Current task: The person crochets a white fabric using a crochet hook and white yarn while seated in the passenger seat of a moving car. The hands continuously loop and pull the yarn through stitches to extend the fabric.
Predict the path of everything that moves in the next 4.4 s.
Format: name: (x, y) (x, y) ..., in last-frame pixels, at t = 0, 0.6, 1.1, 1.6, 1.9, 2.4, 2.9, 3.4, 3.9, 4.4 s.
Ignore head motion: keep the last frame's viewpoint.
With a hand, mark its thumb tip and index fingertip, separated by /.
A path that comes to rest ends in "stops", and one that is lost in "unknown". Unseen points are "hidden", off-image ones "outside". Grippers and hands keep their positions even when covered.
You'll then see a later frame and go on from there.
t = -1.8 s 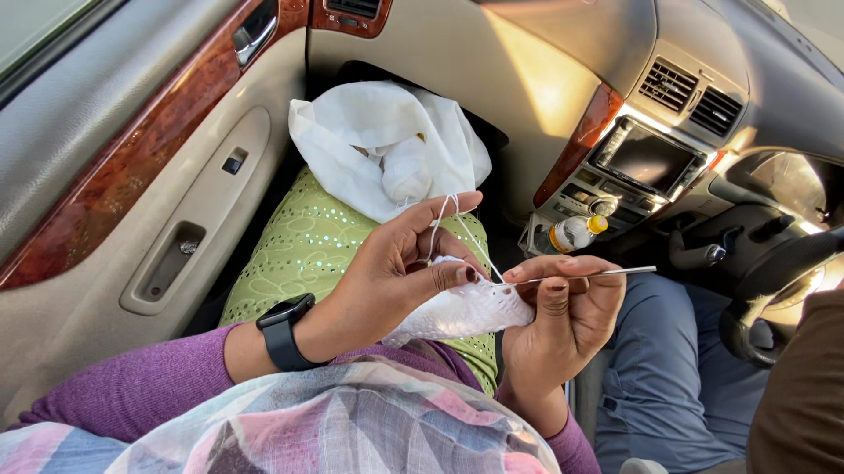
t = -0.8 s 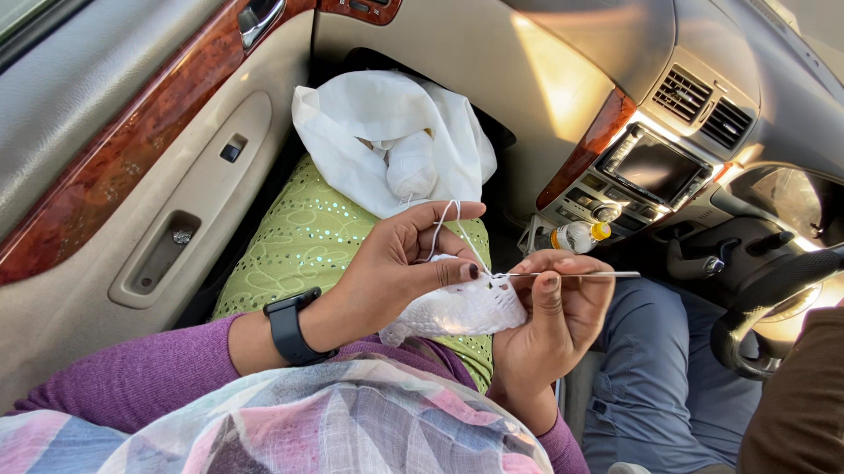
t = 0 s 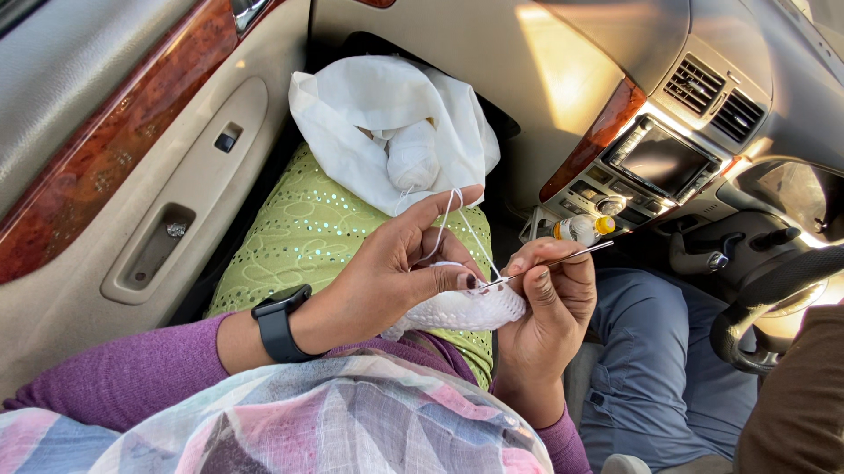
metal crochet hook: (545, 265) (561, 347) (545, 309) (556, 317) (545, 302) (571, 279) (550, 299) (546, 310) (578, 290) (575, 292)
white crocheted fabric: (464, 308) (473, 323) (452, 323) (466, 331) (466, 323) (468, 328) (464, 325) (464, 332) (464, 324) (457, 316)
left hand: (475, 278)/(480, 194) (489, 298)/(487, 203) (488, 298)/(492, 206) (496, 303)/(516, 228) (504, 300)/(518, 234) (506, 297)/(521, 243) (507, 305)/(496, 198) (516, 307)/(507, 208) (508, 288)/(510, 219) (504, 286)/(503, 214)
right hand: (535, 270)/(539, 263) (529, 322)/(549, 328) (516, 303)/(540, 313) (527, 285)/(545, 303) (526, 294)/(551, 313) (572, 280)/(573, 277) (548, 306)/(573, 311) (524, 295)/(545, 316) (577, 286)/(585, 287) (566, 290)/(579, 288)

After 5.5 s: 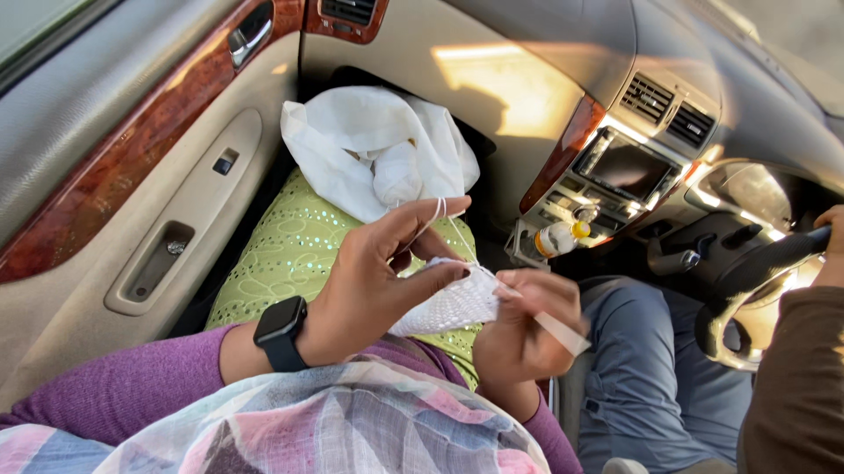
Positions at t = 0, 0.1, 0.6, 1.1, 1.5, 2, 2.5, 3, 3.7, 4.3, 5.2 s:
metal crochet hook: (534, 313) (494, 307) (527, 289) (548, 275) (509, 312) (532, 266) (508, 290) (549, 285) (540, 220) (531, 212) (530, 215)
white crocheted fabric: (451, 303) (442, 308) (456, 318) (451, 315) (438, 310) (449, 299) (447, 305) (449, 308) (457, 274) (434, 260) (437, 264)
left hand: (465, 268)/(465, 201) (472, 274)/(475, 209) (478, 291)/(493, 252) (478, 277)/(485, 232) (475, 275)/(473, 220) (467, 272)/(455, 187) (469, 276)/(437, 166) (461, 275)/(443, 184) (495, 221)/(483, 157) (486, 214)/(466, 148) (484, 217)/(471, 155)
right hand: (513, 291)/(512, 292) (467, 287)/(495, 298) (501, 272)/(528, 290) (541, 276)/(551, 275) (482, 284)/(505, 305) (522, 263)/(545, 272) (487, 264)/(498, 274) (528, 283)/(551, 273) (536, 212)/(545, 222) (530, 211)/(536, 215) (533, 211)/(539, 214)

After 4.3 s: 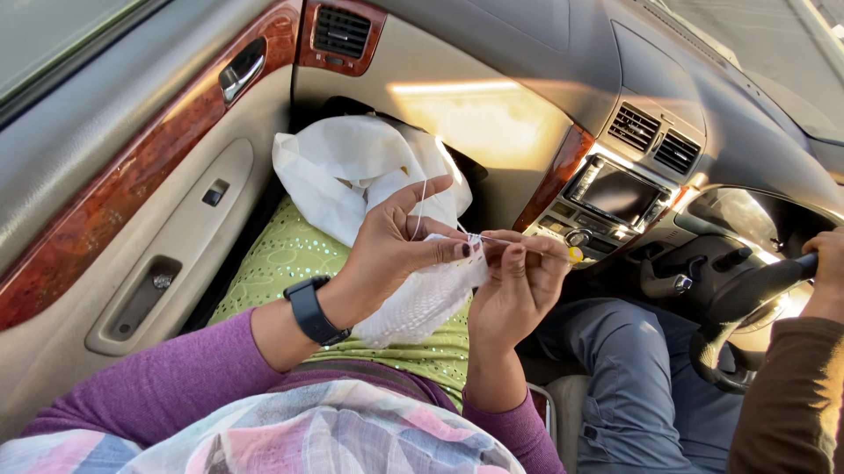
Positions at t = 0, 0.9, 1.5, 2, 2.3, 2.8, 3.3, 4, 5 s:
metal crochet hook: (521, 246) (520, 249) (524, 252) (514, 256) (515, 244) (523, 253) (526, 266) (540, 265) (514, 273)
white crocheted fabric: (425, 295) (427, 299) (442, 288) (453, 271) (460, 263) (446, 272) (439, 296) (441, 299) (446, 318)
left hand: (476, 250)/(456, 182) (475, 253)/(461, 191) (457, 252)/(452, 202) (460, 244)/(449, 192) (471, 253)/(471, 189) (465, 249)/(460, 201) (492, 262)/(483, 211) (490, 268)/(477, 200) (481, 273)/(481, 199)
right hand: (520, 245)/(525, 248) (523, 245)/(529, 247) (521, 250)/(531, 238) (502, 255)/(514, 264) (503, 241)/(522, 250) (516, 252)/(527, 254) (521, 260)/(533, 270) (541, 262)/(547, 264) (513, 263)/(522, 272)

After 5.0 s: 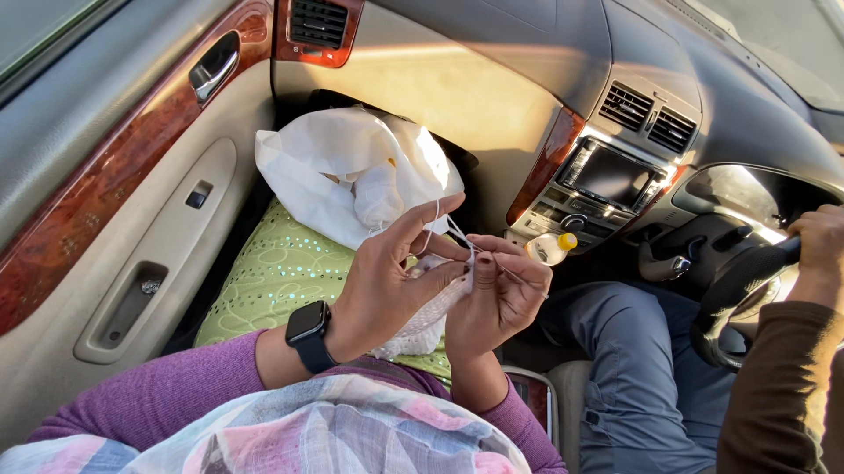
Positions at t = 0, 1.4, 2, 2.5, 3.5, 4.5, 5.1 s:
metal crochet hook: (498, 266) (493, 237) (496, 233) (490, 235) (496, 278) (502, 242) (495, 248)
white crocheted fabric: (427, 316) (431, 257) (420, 263) (417, 268) (412, 299) (417, 282) (412, 287)
left hand: (462, 268)/(459, 193) (439, 241)/(424, 176) (438, 238)/(429, 184) (442, 239)/(435, 199) (452, 257)/(443, 192) (453, 251)/(437, 194) (456, 259)/(443, 204)
right hand: (497, 256)/(507, 264) (477, 239)/(496, 244) (483, 233)/(497, 232) (494, 233)/(497, 234) (454, 257)/(468, 277) (497, 237)/(507, 239) (491, 242)/(500, 251)

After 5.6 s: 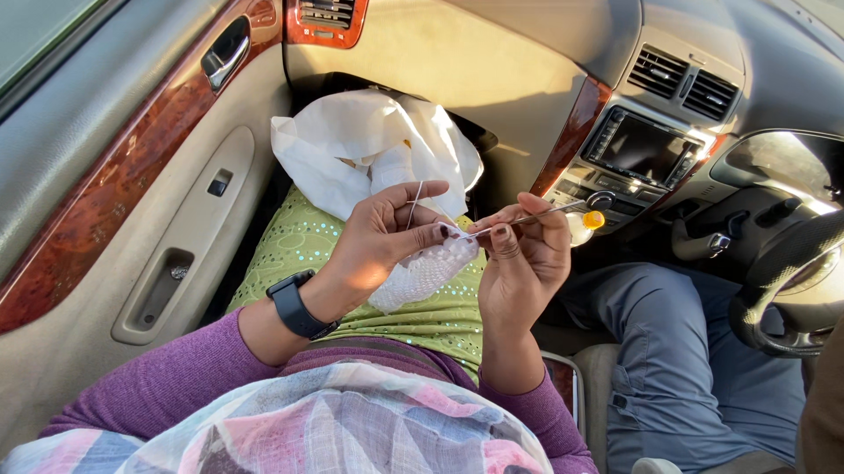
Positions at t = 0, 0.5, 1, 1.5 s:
metal crochet hook: (527, 217) (483, 272) (490, 253) (538, 243)
white crocheted fabric: (425, 270) (415, 274) (427, 284) (419, 290)
left hand: (450, 230)/(446, 187) (452, 230)/(438, 172) (458, 252)/(454, 186) (474, 251)/(445, 165)
right hand: (502, 223)/(525, 201) (449, 233)/(461, 249) (464, 228)/(479, 246) (532, 238)/(539, 240)

